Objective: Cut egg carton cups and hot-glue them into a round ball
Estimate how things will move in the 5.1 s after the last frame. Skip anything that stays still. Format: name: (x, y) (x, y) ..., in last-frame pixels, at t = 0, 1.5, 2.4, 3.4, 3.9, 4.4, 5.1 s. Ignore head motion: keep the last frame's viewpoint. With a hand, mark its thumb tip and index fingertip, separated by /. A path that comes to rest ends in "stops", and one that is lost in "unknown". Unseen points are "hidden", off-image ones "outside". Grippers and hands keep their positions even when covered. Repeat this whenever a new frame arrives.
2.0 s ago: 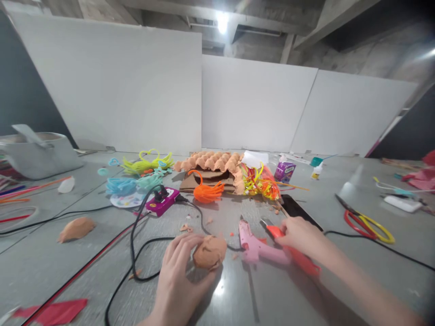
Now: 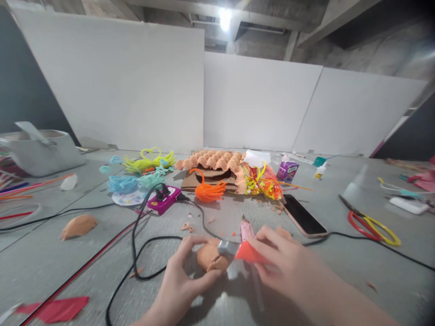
tan egg carton ball: (213, 256) (209, 239) (214, 255) (221, 259) (222, 257) (225, 259) (233, 248)
orange utility knife: (255, 253) (293, 229) (311, 251) stops
left hand: (213, 267)/(210, 245) (202, 240)/(209, 230) (206, 255)/(216, 237) (220, 273)/(215, 246) (213, 269)/(212, 242) (219, 275)/(217, 243) (219, 273)/(216, 258)
right hand: (263, 259)/(245, 245) (290, 230)/(295, 232) (219, 269)/(210, 246) (229, 265)/(229, 246) (229, 266)/(233, 249) (228, 278)/(227, 252) (242, 252)/(236, 232)

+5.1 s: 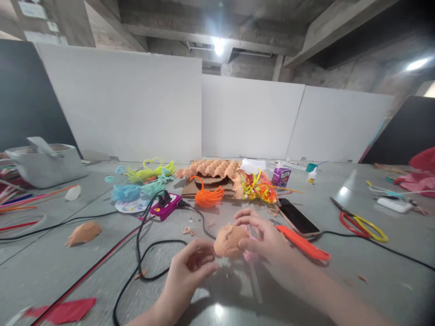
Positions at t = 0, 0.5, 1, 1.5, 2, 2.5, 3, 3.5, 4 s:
tan egg carton ball: (231, 241) (235, 232) (235, 232) (230, 240) (224, 256) (226, 249) (223, 250) (221, 253) (223, 249)
left hand: (220, 266)/(217, 252) (215, 254)/(219, 251) (215, 257)/(213, 272) (204, 255)/(213, 236) (213, 269)/(219, 251) (213, 268)/(214, 251) (214, 259)/(211, 240) (218, 263)/(212, 243) (214, 252)/(216, 247)
right hand: (239, 241)/(234, 228) (241, 231)/(239, 221) (241, 233)/(239, 220) (233, 250)/(233, 228) (223, 263)/(226, 244) (225, 261)/(227, 239) (229, 266)/(225, 245) (230, 266)/(226, 253) (226, 262)/(230, 240)

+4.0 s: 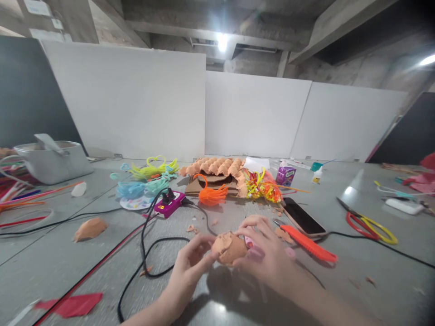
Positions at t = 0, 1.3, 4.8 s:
tan egg carton ball: (228, 248) (240, 279) (222, 251)
pink hot glue gun: (255, 249) (255, 249) (270, 241)
left hand: (219, 251)/(221, 245) (231, 296)/(237, 263) (211, 266)/(215, 241)
right hand: (232, 261)/(235, 239) (242, 259)/(238, 266) (260, 266)/(272, 267)

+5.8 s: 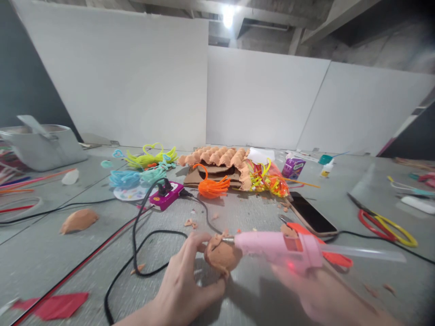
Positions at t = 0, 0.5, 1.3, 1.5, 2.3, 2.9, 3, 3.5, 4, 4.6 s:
tan egg carton ball: (223, 253) (222, 251) (224, 256) (225, 257) (232, 270) stops
pink hot glue gun: (286, 243) (288, 240) (267, 236) (264, 237) (279, 242) stops
left hand: (209, 272)/(212, 242) (210, 267)/(213, 241) (210, 269)/(222, 246) (212, 271)/(226, 248) (216, 283)/(223, 253) (213, 286)/(225, 255) (213, 287)/(226, 256) (215, 283)/(220, 252) (216, 287)/(220, 251) (214, 287)/(219, 251)

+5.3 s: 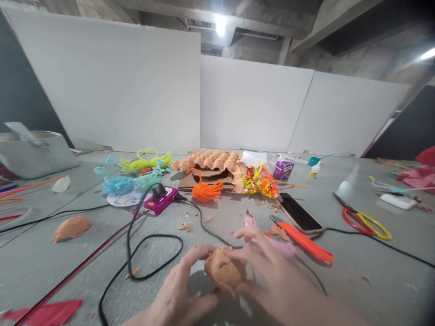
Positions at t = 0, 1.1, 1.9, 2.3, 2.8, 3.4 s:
tan egg carton ball: (225, 269) (225, 253) (226, 251) (230, 252) (232, 256) (229, 257)
left hand: (205, 284)/(209, 251) (216, 267)/(219, 247) (216, 265)/(223, 251) (211, 268)/(229, 262) (211, 276)/(224, 280) (227, 268)/(225, 244)
right hand: (240, 280)/(226, 257) (239, 265)/(238, 226) (234, 254)/(239, 236) (239, 262)/(241, 238) (244, 273)/(240, 250) (244, 270)/(239, 245)

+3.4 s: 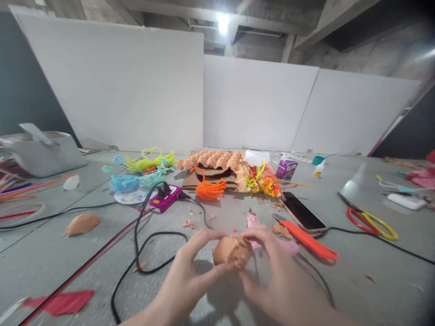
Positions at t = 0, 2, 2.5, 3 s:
tan egg carton ball: (232, 253) (224, 251) stops
red and yellow scissors: (366, 219) hidden (372, 192) hidden
left hand: (231, 263)/(229, 240) (216, 255)/(220, 236) (214, 253)/(221, 235) (211, 251)/(215, 237)

